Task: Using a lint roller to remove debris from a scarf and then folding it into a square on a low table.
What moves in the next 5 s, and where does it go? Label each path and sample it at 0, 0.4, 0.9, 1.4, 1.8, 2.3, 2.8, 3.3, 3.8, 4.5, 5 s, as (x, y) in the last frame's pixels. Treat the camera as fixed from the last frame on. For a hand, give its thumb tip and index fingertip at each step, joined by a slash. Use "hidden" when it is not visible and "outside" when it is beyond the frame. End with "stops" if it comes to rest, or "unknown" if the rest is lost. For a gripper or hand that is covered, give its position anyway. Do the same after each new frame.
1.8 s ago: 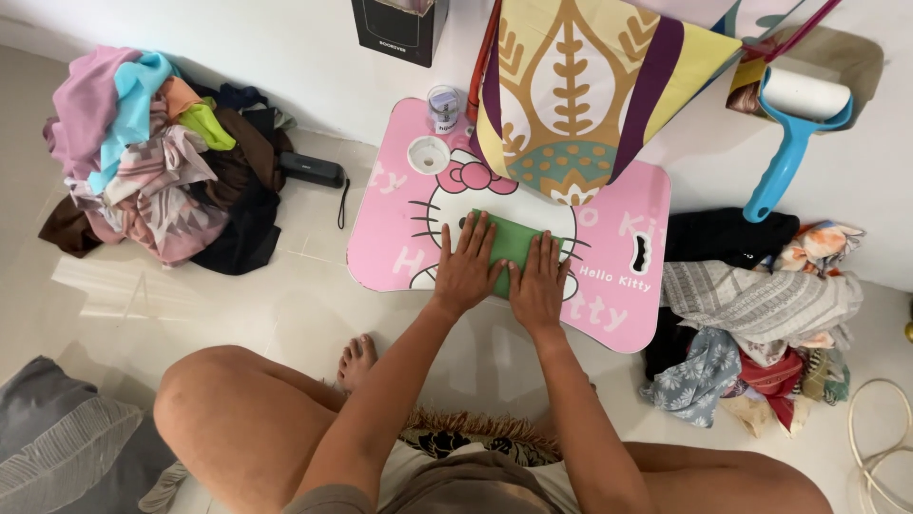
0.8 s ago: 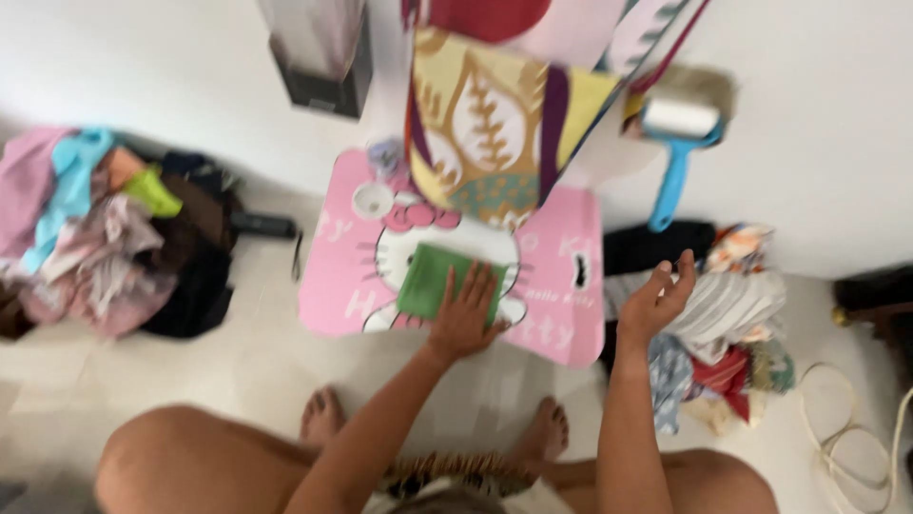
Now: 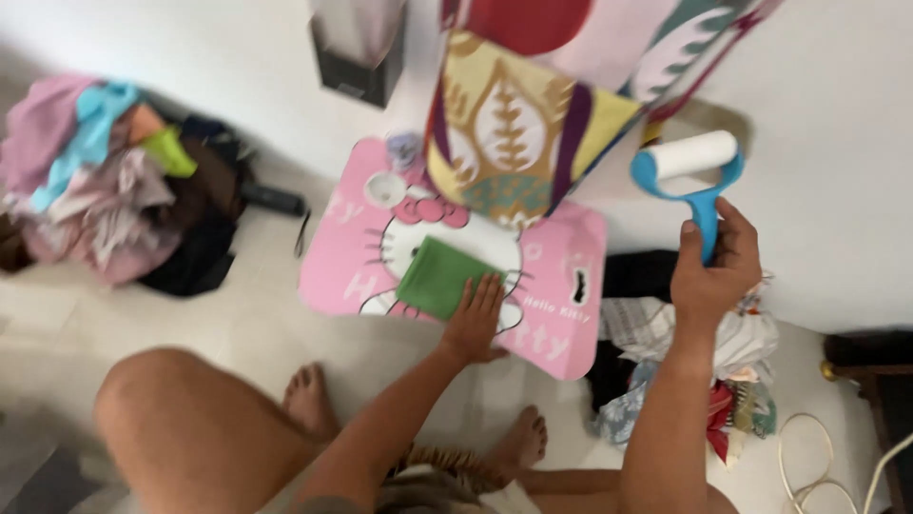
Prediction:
blue lint roller: (698, 188) (466, 281) (437, 260) (441, 287) (461, 264) (447, 242) (510, 259) (518, 291) (474, 293) (488, 272) (504, 283)
left hand: (503, 357)/(500, 290) (493, 335)/(496, 304) (500, 327)/(499, 322) (506, 317)/(508, 282) (506, 333)/(507, 300) (506, 344)/(508, 290) (441, 279)/(446, 249) stops
right hand: (685, 227)/(718, 203) (486, 295)/(478, 276) (454, 274)/(449, 255) (450, 301)/(444, 282) (476, 279)/(468, 261) (465, 254)/(456, 237) (524, 277)/(517, 256) (537, 302)/(527, 286) (493, 306)/(480, 288) (505, 285)/(496, 267) (521, 300)/(513, 282)

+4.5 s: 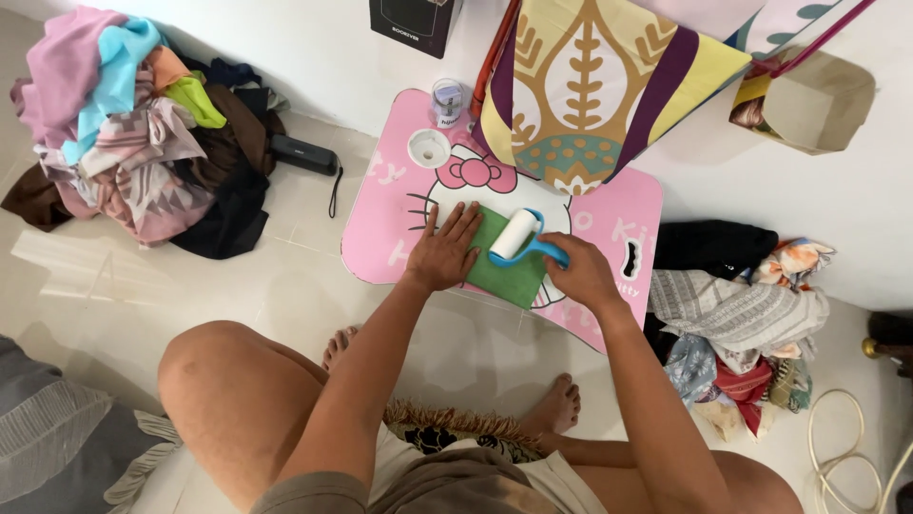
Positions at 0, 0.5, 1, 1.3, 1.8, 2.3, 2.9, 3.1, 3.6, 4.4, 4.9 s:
folded green scarf: (502, 257) (502, 257) (502, 257) (502, 257) (502, 257) (502, 257) (502, 257) (502, 257) (502, 257) (564, 259) (513, 237)
blue lint roller: (529, 244) (548, 258) (559, 292) (532, 243) (573, 265) (543, 284) (853, 141) (825, 128) (783, 149) stops
left hand: (478, 250)/(480, 216) (478, 251)/(479, 217) (478, 251)/(479, 216) (478, 252)/(479, 217) (478, 252)/(479, 217) (476, 253)/(477, 219) (506, 276)/(499, 216) (531, 325)/(550, 260) (526, 293)/(547, 266) (559, 232)/(568, 222) (477, 228)/(480, 210)
right hand: (550, 261)/(541, 240) (568, 278)/(560, 258) (581, 307)/(568, 288) (553, 264)/(544, 244) (595, 284)/(586, 265) (565, 302)/(554, 281) (830, 190)/(888, 156) (810, 171)/(851, 140) (780, 210)/(878, 221) (606, 281)/(567, 273) (556, 246)/(562, 234)

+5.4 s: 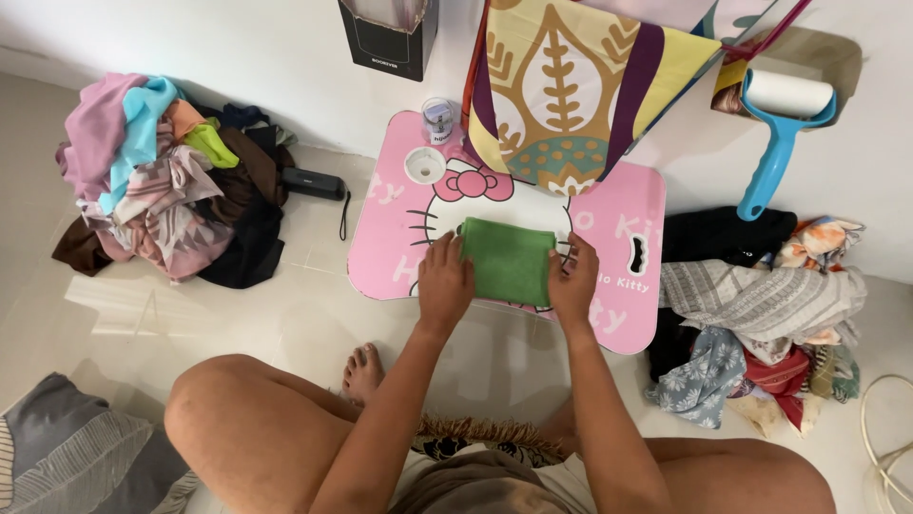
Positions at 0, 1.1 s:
left hand: (470, 260)/(463, 236) (559, 277)/(539, 228)
right hand: (547, 253)/(567, 233) (697, 255)/(705, 247)

